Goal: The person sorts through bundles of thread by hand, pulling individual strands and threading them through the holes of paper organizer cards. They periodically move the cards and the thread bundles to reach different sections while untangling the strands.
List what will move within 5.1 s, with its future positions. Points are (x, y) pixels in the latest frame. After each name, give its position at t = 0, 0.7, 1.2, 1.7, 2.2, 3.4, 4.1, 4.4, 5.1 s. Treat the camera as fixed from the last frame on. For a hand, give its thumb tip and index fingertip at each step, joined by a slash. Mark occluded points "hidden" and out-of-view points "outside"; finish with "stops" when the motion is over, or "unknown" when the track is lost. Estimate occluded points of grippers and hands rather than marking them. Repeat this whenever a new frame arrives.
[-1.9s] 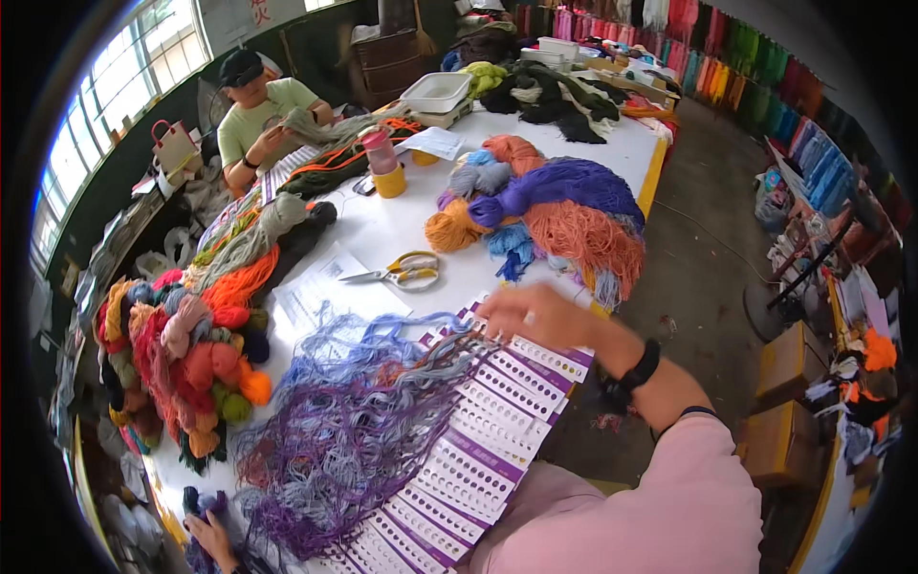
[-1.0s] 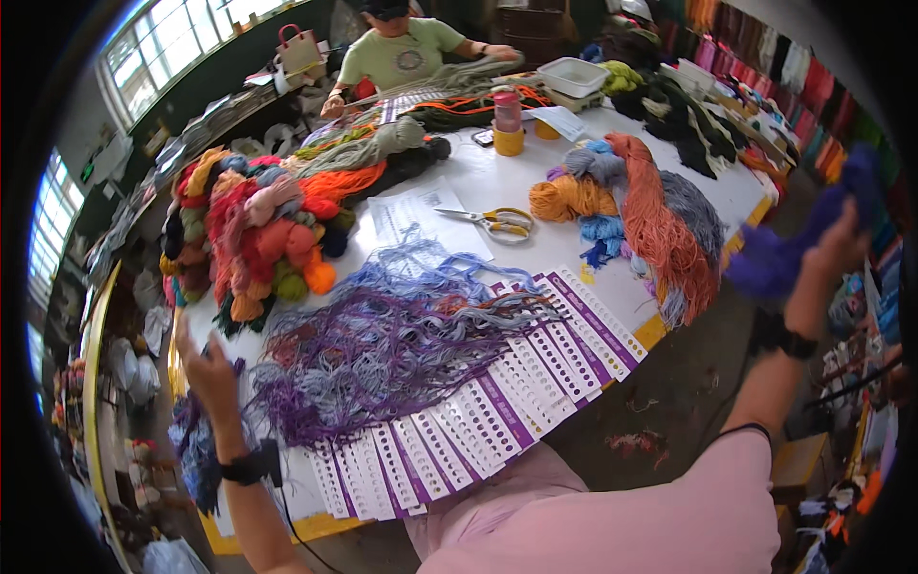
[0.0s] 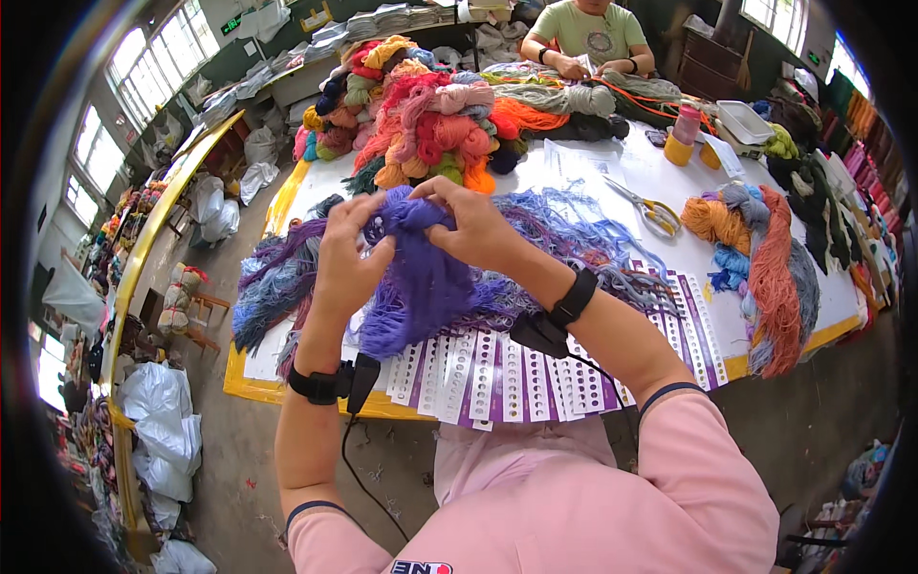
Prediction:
blue-violet thread skein: (412, 265) (472, 294) (490, 285) (481, 294) (487, 278) hidden (333, 316) (334, 316) (332, 323)
left hand: (394, 232)/(376, 195) (441, 250)/(442, 236) (452, 241)/(461, 223) (451, 251)/(460, 242) (451, 251)/(467, 227) unknown
right hand: (420, 234)/(415, 204) (483, 248)/(486, 240) (488, 255)/(497, 242) (493, 263)/(501, 252) (503, 242)/(493, 245) (506, 234)/(505, 227) (465, 273)/(467, 268) (439, 312)/(420, 302) (437, 328)/(422, 322)

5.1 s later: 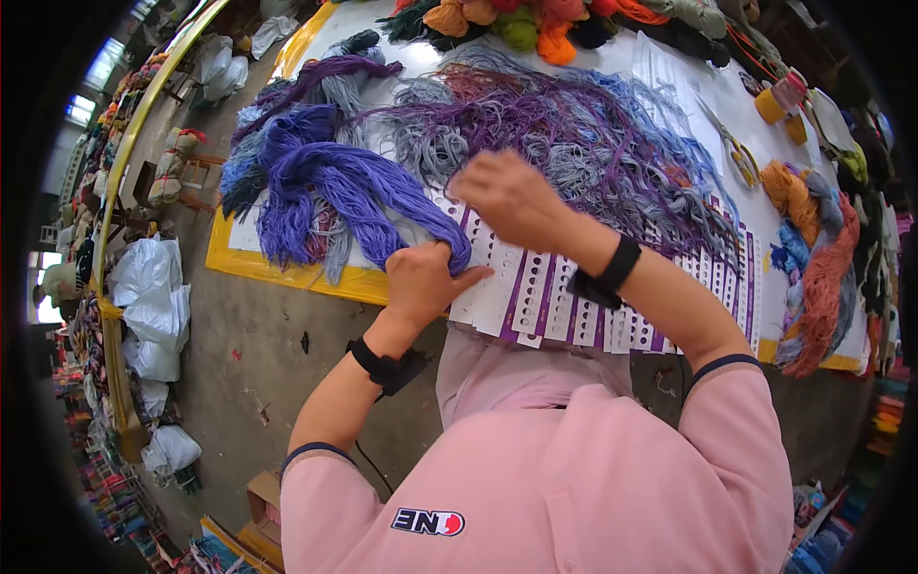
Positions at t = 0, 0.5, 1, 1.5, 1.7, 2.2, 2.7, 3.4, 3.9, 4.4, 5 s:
blue-violet thread skein: (344, 184) (230, 148) (315, 206) (313, 200) (310, 201) (305, 141) (332, 170) (346, 164) (328, 168) (319, 189) (320, 193)
white and purple thread organizer card: (451, 259) (451, 259) (443, 261) (432, 256) stops
left hand: (485, 274)/(443, 269) (151, 54)/(165, 42) (430, 219)/(423, 224) (423, 227)/(417, 225) (425, 227)/(416, 225) (267, 81)/(295, 78) (387, 176)/(416, 170) (402, 187)/(407, 178) (373, 170)/(410, 163) (407, 200)/(405, 172) (415, 205)/(415, 175)
right hand: (482, 204)/(464, 193) (490, 249)/(473, 238) (489, 252)/(476, 239) (491, 251)/(478, 239) (491, 253)/(475, 242) (514, 148)/(510, 161) (410, 192)/(409, 190) (407, 202)/(414, 203) (413, 187)/(411, 192) (433, 193)/(431, 202) (430, 200)/(429, 201)

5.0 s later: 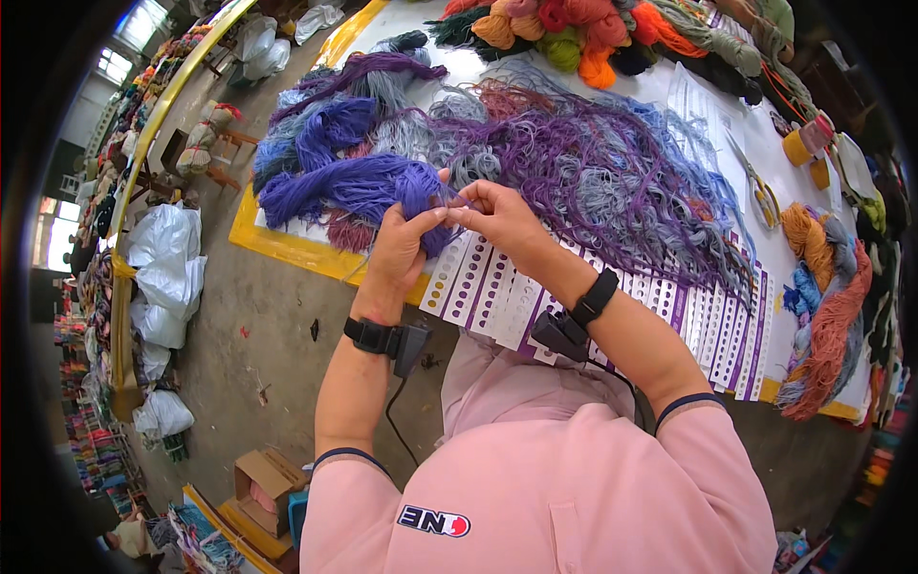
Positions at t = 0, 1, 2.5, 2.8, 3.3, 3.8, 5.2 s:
blue-violet thread skein: (351, 187) (270, 202) (340, 194) (354, 189) (351, 176) (363, 196) (364, 204)
left hand: (443, 210)/(445, 181) (182, 179)/(186, 174) (433, 199)/(436, 204) (434, 185)/(427, 190) (417, 159)/(439, 167) (435, 186)/(469, 187) (305, 161)/(322, 139)
right hand: (457, 207)/(457, 208) (783, 191)/(785, 189) (471, 228)/(477, 224) (480, 225)/(483, 228) (497, 218)/(492, 220) (464, 214)/(459, 217) (546, 196)/(535, 207)

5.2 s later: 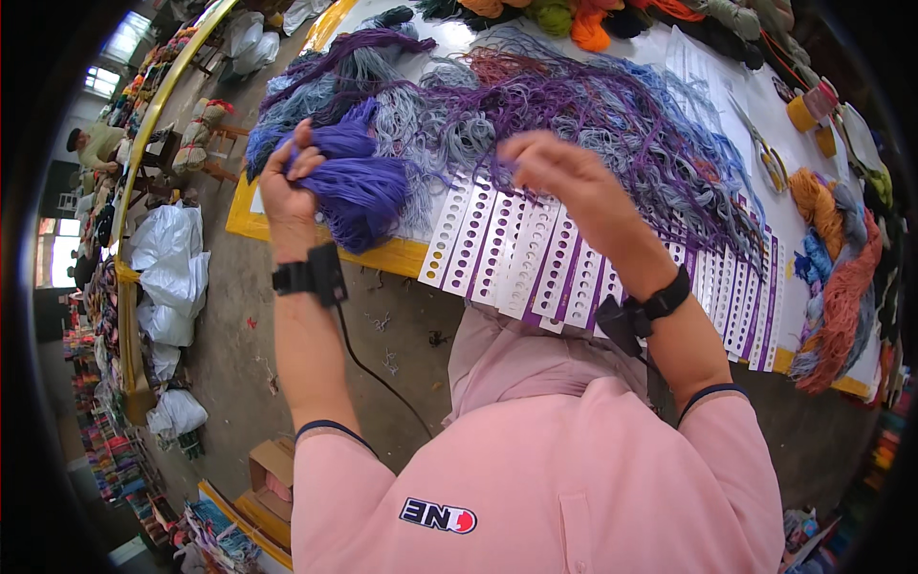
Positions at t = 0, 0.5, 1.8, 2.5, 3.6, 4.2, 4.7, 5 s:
blue-violet thread skein: (351, 184) (310, 188) (376, 151) (378, 170) (346, 155) (388, 155) stops
left hand: (288, 146)/(305, 123) (301, 128)/(308, 132) (465, 176)/(459, 180) (447, 153)/(476, 154) (193, 146)/(198, 137) (479, 192)/(487, 195) (480, 195)/(473, 199) (481, 197)/(473, 199)
right hand: (535, 155)/(525, 167) (680, 141)/(675, 138) (493, 194)/(499, 202) (492, 185)/(492, 187) (837, 189)/(838, 202) (514, 199)/(514, 201) stops

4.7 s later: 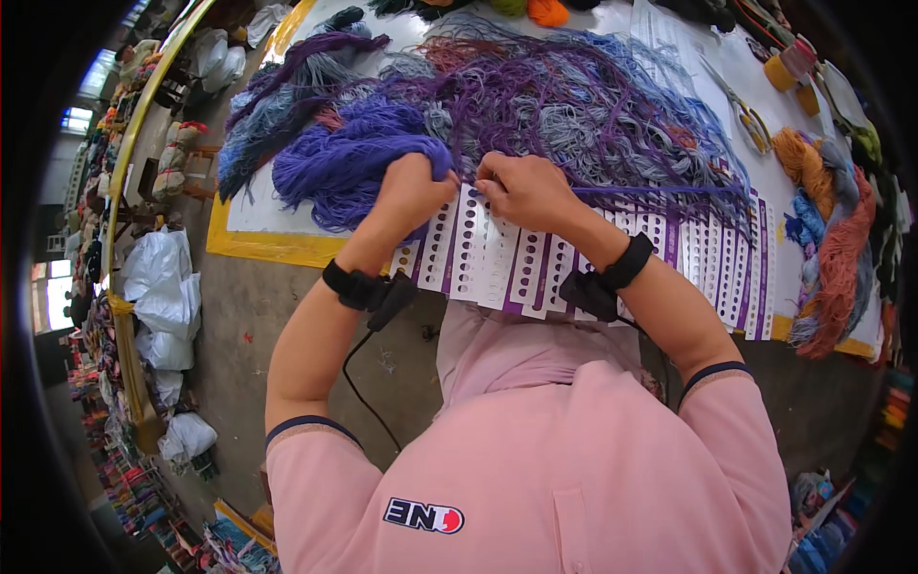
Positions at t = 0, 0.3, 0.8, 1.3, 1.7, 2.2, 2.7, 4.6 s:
blue-violet thread skein: (356, 155) (352, 159) (359, 156) (347, 136) (360, 149) (357, 150) (359, 151) (356, 161)
left hand: (452, 184)/(446, 189) (452, 187)/(445, 189) (466, 189)/(465, 193) (325, 81)/(339, 85) (431, 151)/(464, 150) (414, 153)/(446, 150) (440, 181)/(449, 152) (476, 194)/(473, 197)
right hand: (484, 185)/(486, 183) (484, 183)/(487, 183) (484, 192)/(490, 196) (497, 196)/(503, 198) (450, 190)/(450, 191) (459, 183)/(461, 189) (470, 177)/(468, 187) (495, 183)/(495, 184)

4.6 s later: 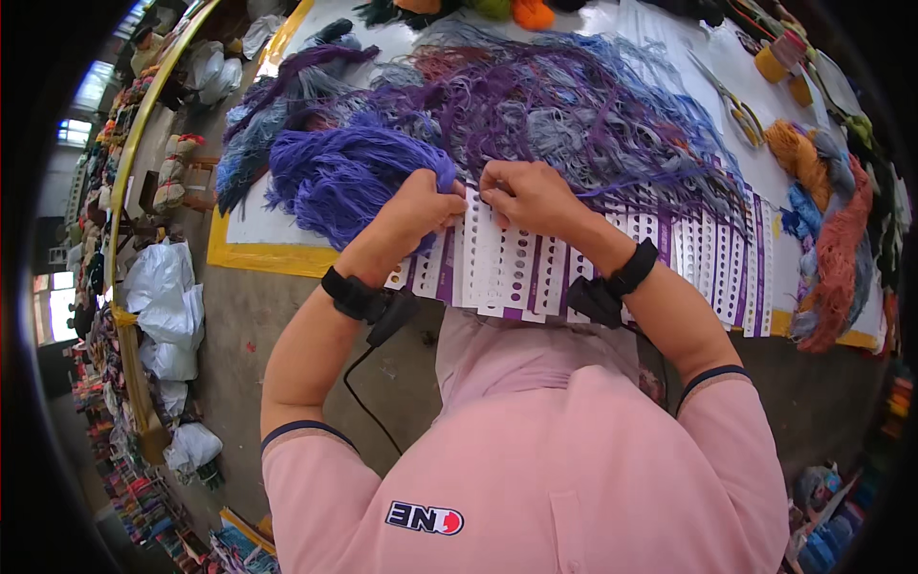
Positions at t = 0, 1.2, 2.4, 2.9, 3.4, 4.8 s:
blue-violet thread skein: (356, 175) (360, 180) (329, 135) (372, 176) stops
left hand: (474, 206)/(471, 209) (463, 199)/(462, 201) (369, 104)/(392, 109) (439, 163)/(475, 164) (434, 164)/(471, 163) (428, 165)/(464, 160)
right hand: (492, 195)/(493, 195) (493, 201)/(496, 202) (501, 208)/(503, 215) (464, 199)/(465, 201) (476, 193)/(472, 201) (456, 196)/(455, 197)

